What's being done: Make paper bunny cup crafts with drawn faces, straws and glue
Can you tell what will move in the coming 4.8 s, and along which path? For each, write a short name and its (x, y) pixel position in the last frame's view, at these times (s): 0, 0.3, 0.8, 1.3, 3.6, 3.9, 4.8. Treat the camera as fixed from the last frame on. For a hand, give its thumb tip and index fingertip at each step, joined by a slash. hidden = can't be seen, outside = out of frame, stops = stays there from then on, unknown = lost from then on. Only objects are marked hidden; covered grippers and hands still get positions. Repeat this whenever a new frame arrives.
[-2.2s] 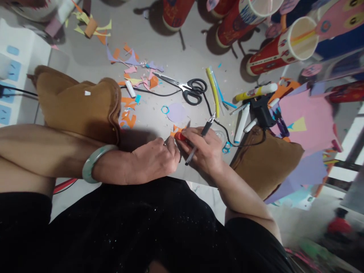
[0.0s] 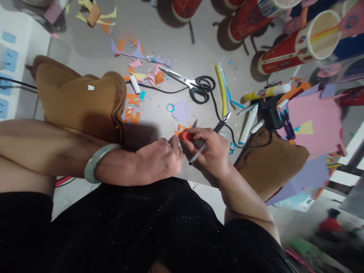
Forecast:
black and clear pen: (209, 140) (209, 139) (208, 139) (207, 140) (180, 109) (180, 110) (201, 106)
right hand: (183, 141)/(190, 139) (183, 141)/(188, 139) (183, 142)/(188, 141) (183, 141)/(188, 141) (177, 129)/(177, 131) (177, 129)/(177, 131) (186, 124)/(183, 127)

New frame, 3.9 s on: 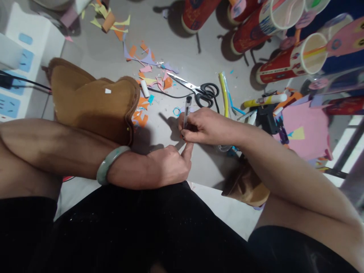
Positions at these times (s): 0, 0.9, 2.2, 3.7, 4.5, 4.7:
black and clear pen: (187, 114) (207, 112) (223, 155) (314, 221) (233, 161) (234, 162)
orange paper piece: hidden hidden (193, 135) (199, 142) stops
right hand: (183, 132)/(184, 134) (192, 128)/(189, 131) (200, 144)/(201, 146) (284, 176)/(285, 158) (211, 146)/(219, 140) (212, 148)/(222, 144)

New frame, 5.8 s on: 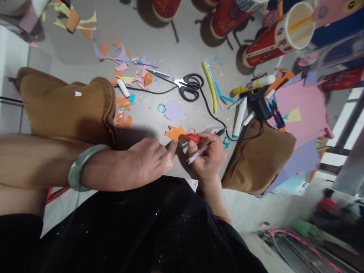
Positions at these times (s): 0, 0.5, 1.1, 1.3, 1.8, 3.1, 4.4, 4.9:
black and clear pen: (204, 148) (207, 146) (196, 138) (193, 137) (193, 137) (193, 138) (249, 126) (189, 101)
small red cap: (194, 139) (196, 136) (178, 135) (178, 134) (178, 134) (177, 134) hidden hidden
orange paper piece: (176, 133) (173, 133) (168, 134) (167, 134) (167, 134) (166, 134) hidden hidden
left hand: (155, 153)/(171, 146) (155, 156)/(162, 151) (153, 157)/(161, 154) stops
right hand: (188, 141)/(195, 135) (189, 139)/(196, 132) (179, 139)/(179, 134) (177, 137)/(177, 133) (176, 138)/(176, 132) (177, 137)/(176, 133) (215, 128)/(199, 121) (172, 113)/(181, 122)

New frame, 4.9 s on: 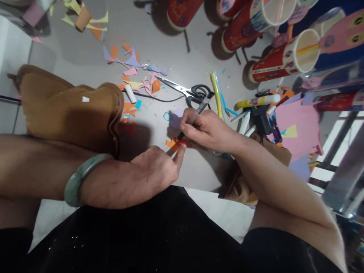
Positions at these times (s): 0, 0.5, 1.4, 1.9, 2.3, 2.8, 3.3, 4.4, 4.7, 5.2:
black and clear pen: (197, 114) (193, 121) (216, 132) (215, 161) (200, 171) (194, 175) (208, 180) (231, 136) (235, 134) (242, 149)
orange paper piece: hidden (171, 143) (172, 142) (173, 142) (177, 141) (183, 148) (180, 148) (177, 145) stops
right hand: (179, 124)/(186, 133) (180, 125)/(186, 134) (196, 128)/(201, 141) (198, 150)/(196, 153) (190, 159)/(187, 161) (183, 162)/(180, 164) (196, 161)/(192, 154) (234, 130)/(225, 120) (236, 130)/(228, 120) (238, 140)/(236, 130)

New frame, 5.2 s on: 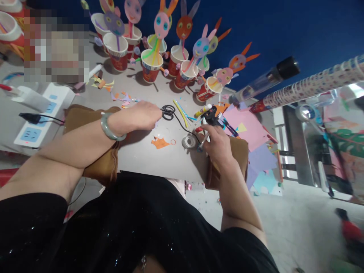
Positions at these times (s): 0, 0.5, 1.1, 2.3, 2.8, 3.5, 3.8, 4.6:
black and clear pen: (204, 140) (195, 145) (188, 121) hidden hidden hidden hidden hidden
orange paper piece: (160, 143) (164, 143) (168, 144) (166, 123) (172, 116) (183, 110) (180, 107) (170, 85)
black-handled scissors: (164, 111) (164, 111) (164, 111) (192, 100) (195, 104) (209, 95) (207, 96) (186, 107)
left hand: (151, 122)/(151, 123) (160, 139)/(164, 141) (161, 138)/(164, 142) (157, 128)/(164, 125) (170, 121)/(173, 115) (167, 129)/(169, 120) (184, 113)/(177, 112) (170, 83)/(165, 83)
right hand: (199, 134)/(197, 129) (187, 138)/(183, 131) (191, 118)/(188, 117) (185, 108)/(192, 112) (174, 115)/(177, 119) (188, 108)/(191, 112) (184, 108)/(187, 111) (172, 123)/(181, 125)

